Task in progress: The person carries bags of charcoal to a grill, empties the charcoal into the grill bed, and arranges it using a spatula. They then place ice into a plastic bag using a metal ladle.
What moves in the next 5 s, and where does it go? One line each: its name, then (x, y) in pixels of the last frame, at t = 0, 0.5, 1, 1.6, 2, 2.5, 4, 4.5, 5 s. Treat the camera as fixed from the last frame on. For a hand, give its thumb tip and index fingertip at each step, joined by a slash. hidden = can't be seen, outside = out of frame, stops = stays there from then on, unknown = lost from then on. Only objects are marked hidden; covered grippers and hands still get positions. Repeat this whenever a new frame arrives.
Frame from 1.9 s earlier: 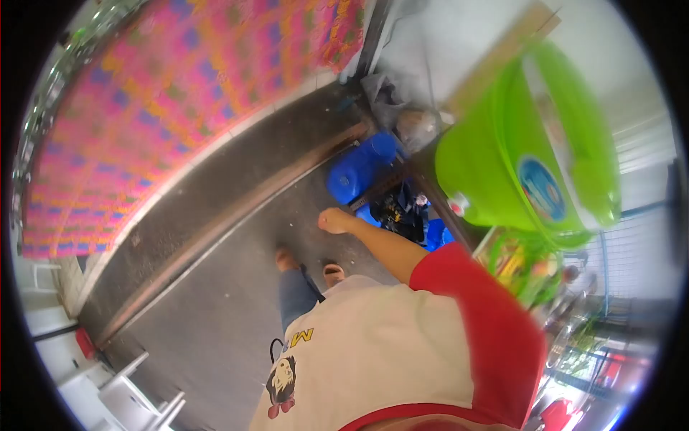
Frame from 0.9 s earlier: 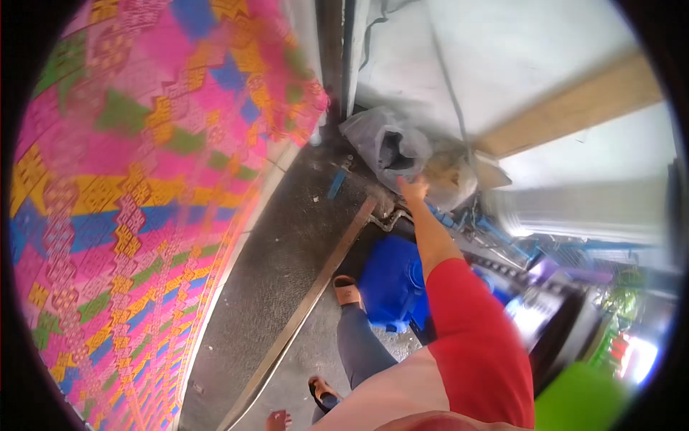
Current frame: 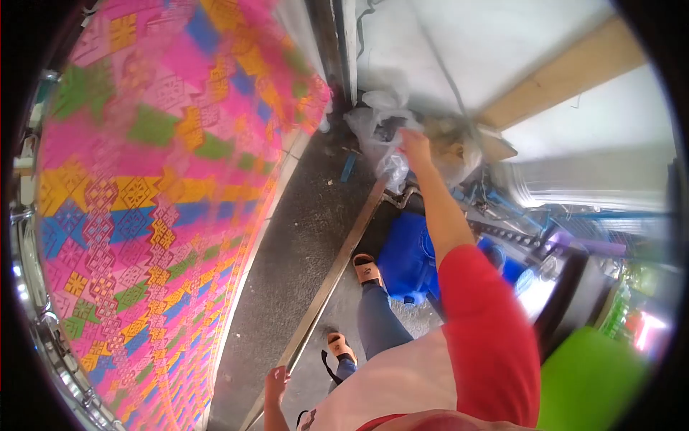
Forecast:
large translucent plastic bag: (382, 135) (367, 197) (328, 273) (277, 293) (285, 302) (280, 321) (278, 362) (309, 404) outside
small bag of charcoal: hidden hidden hidden (322, 334) (322, 334) (322, 334) (349, 318) (395, 389) outside
left hand: (283, 368)/(285, 368) (264, 347)/(263, 335) (310, 339)/(289, 322) (281, 328)/(261, 316) (278, 321)/(271, 314) (259, 343)/(256, 337) (262, 393)/(264, 387) outside outside
right hand: (398, 139)/(399, 132) (359, 253)/(354, 246) (292, 312)/(293, 316) (245, 332)/(252, 332) (268, 358)/(268, 354) (343, 324)/(340, 302) (356, 322)/(355, 312) (393, 391)/(403, 383) outside

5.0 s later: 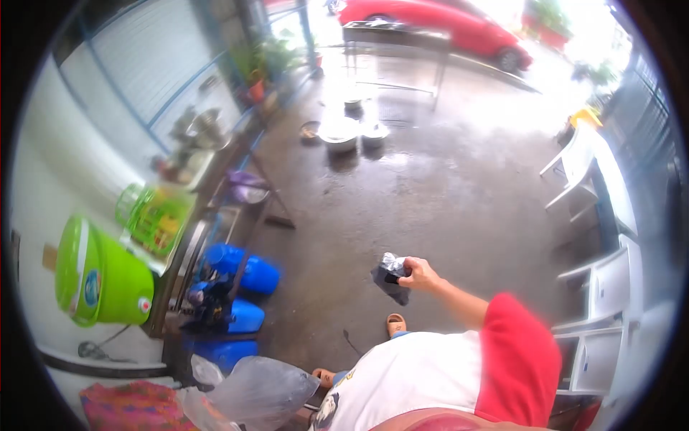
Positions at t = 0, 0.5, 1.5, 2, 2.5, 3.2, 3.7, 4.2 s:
large translucent plastic bag: (256, 393) (360, 185) (400, 36) (399, 26) (403, 30) (396, 28) (398, 14) (399, 18)
small bag of charcoal: (392, 277) (484, 187) (461, 46) (438, 13) (426, 6) stops
metal ladle: hidden hidden hidden hidden (445, 27) (445, 28) (437, 13) (440, 25)
left hand: (211, 354)/(203, 348) (317, 169)/(309, 163) (388, 27)/(385, 27) (390, 20)/(386, 20) (391, 20)/(388, 20) (387, 22)/(384, 21) (391, 10)/(389, 10) (391, 12)/(390, 13)
right hand: (402, 279)/(407, 269) (487, 194)/(493, 195) (468, 52)/(473, 55) (440, 14)/(444, 15) (448, 34)/(450, 33) (448, 35)/(449, 36) (449, 20)/(449, 21) (447, 33)/(449, 35)

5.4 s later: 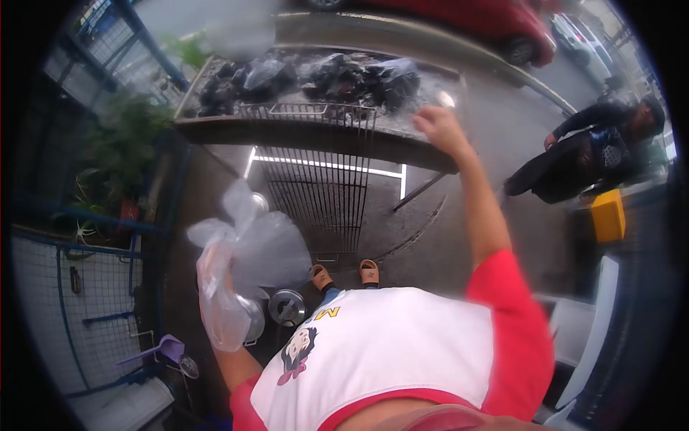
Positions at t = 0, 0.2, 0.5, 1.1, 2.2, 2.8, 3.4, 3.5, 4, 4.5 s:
large translucent plastic bag: (256, 253) (270, 245) (307, 194) (369, 182) (430, 106) (421, 116) stops
small bag of charcoal: hidden hidden hidden hidden (425, 72) (395, 66) (289, 25) (254, 54) hidden hidden
left hand: (223, 242)/(224, 236) (262, 225)/(265, 221) (291, 153)/(297, 153) (364, 122)/(374, 106) (449, 152)/(456, 143) (418, 199)/(423, 175) (300, 317)/(290, 311) (289, 339)/(283, 339) (332, 375)/(330, 376) (379, 420)/(379, 419)
right hand: (418, 120)/(418, 118) (314, 186)/(296, 149) (355, 178)/(348, 172) (445, 136)/(439, 123) (489, 92)/(479, 89) (404, 81)/(403, 48) (289, 22)/(285, 5) (265, 64)/(262, 46) (339, 265)/(330, 258) (303, 332)/(300, 324)

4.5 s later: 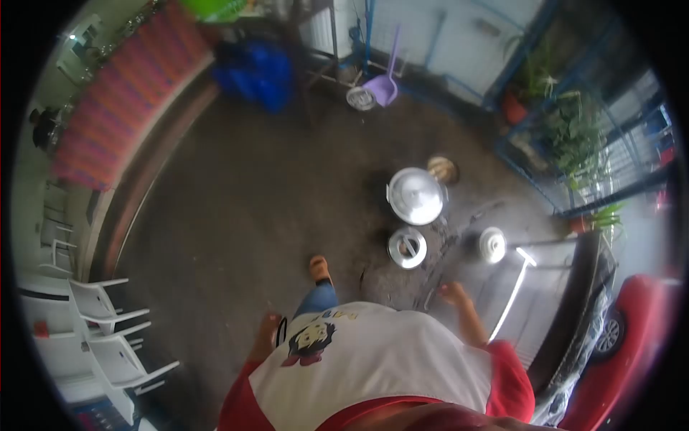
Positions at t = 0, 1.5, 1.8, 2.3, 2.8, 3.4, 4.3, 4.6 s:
metal spatula with wooden handle: hidden hidden hidden hidden hidden hidden (420, 142) (365, 240)
left hand: (282, 316)/(280, 313) (315, 23)/(319, 20) (332, 44)/(334, 43) (385, 28)/(385, 29) (409, 42)/(404, 44) (414, 37)/(411, 38) (445, 87)/(445, 88) (433, 129)/(433, 131)
right hand: (436, 292)/(439, 289) (358, 63)/(358, 66) (402, 73)/(402, 77) (477, 74)/(477, 78) (518, 92)/(522, 93) (511, 84)/(511, 86) (407, 118)/(406, 127) (348, 196)/(346, 206)

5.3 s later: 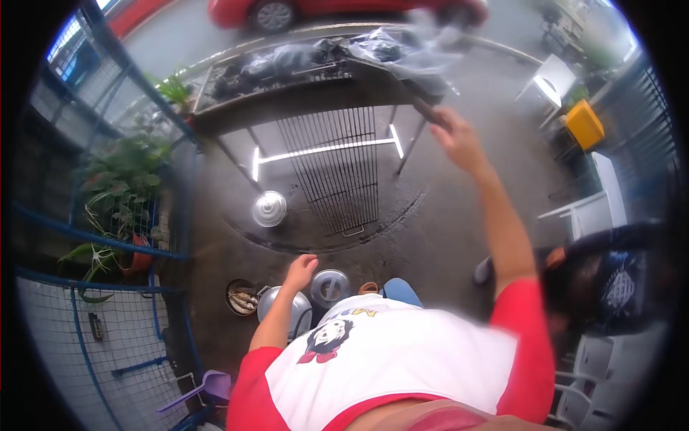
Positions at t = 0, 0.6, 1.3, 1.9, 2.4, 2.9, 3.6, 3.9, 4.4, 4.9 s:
large translucent plastic bag: (404, 54) (404, 54) (404, 54) (404, 54) (404, 54) (404, 54) (414, 54) (418, 41) (406, 38) (406, 38)
small bag of charcoal: (289, 58) (289, 58) (252, 57) (267, 58) stops
metal spatula with wooden handle: (401, 92) (301, 35) (274, 38) (277, 30) (398, 13) (409, 28) (412, 29) (369, 27) (375, 22) (360, 27)
left hand: (315, 261)/(314, 258) (351, 335)/(358, 339) (277, 261)/(278, 262) (284, 276)/(287, 280) (298, 225)/(295, 227) (412, 96)/(407, 94) (425, 73)/(403, 70) (435, 69)/(410, 66) (431, 78)/(407, 71) (399, 125)/(392, 126)
right hand: (434, 126)/(437, 116) (323, 36)/(320, 37) (288, 37)/(289, 39) (293, 27)/(290, 30) (421, 9)/(413, 8) (430, 37)/(425, 32) (436, 35)/(431, 31) (386, 32)/(384, 31) (399, 29)/(393, 27) (381, 30)/(375, 30)

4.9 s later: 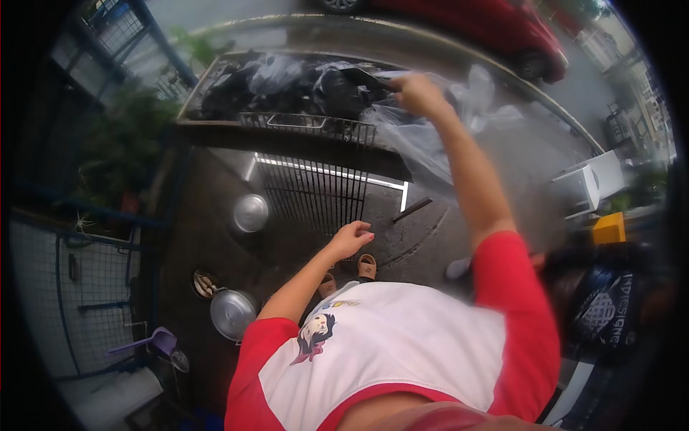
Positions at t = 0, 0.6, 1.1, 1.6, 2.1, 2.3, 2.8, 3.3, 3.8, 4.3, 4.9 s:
large translucent plastic bag: (436, 129) (436, 129) (436, 129) (436, 129) (436, 129) (436, 129) (436, 129) (436, 129) (436, 129) (436, 129) (462, 142)
small bag of charcoal: (274, 73) (274, 73) (274, 73) (274, 73) (242, 84) (240, 84) (229, 84) (227, 90) stops
metal spatula with wooden handle: (371, 81) (294, 94) (333, 96) (305, 78) (242, 84) (251, 71) (238, 69) (317, 63) (356, 60) (431, 70) (520, 132)
left hand: (372, 235)/(369, 226) (260, 317)/(258, 321) (267, 317)/(268, 318) (262, 312)/(264, 314) (263, 313)/(263, 314) (263, 321)/(264, 322) (260, 315)/(259, 315) (268, 300)/(265, 298) (272, 310)/(269, 310) (315, 269)/(310, 260) (456, 125)/(452, 131)
right hand: (401, 94)/(394, 90) (324, 102)/(314, 95) (369, 101)/(360, 93) (337, 80)/(335, 79) (254, 91)/(255, 92) (272, 80)/(271, 79) (248, 77)/(248, 76) (335, 68)/(333, 66) (373, 60)/(373, 59) (457, 93)/(450, 87) (542, 167)/(540, 154)

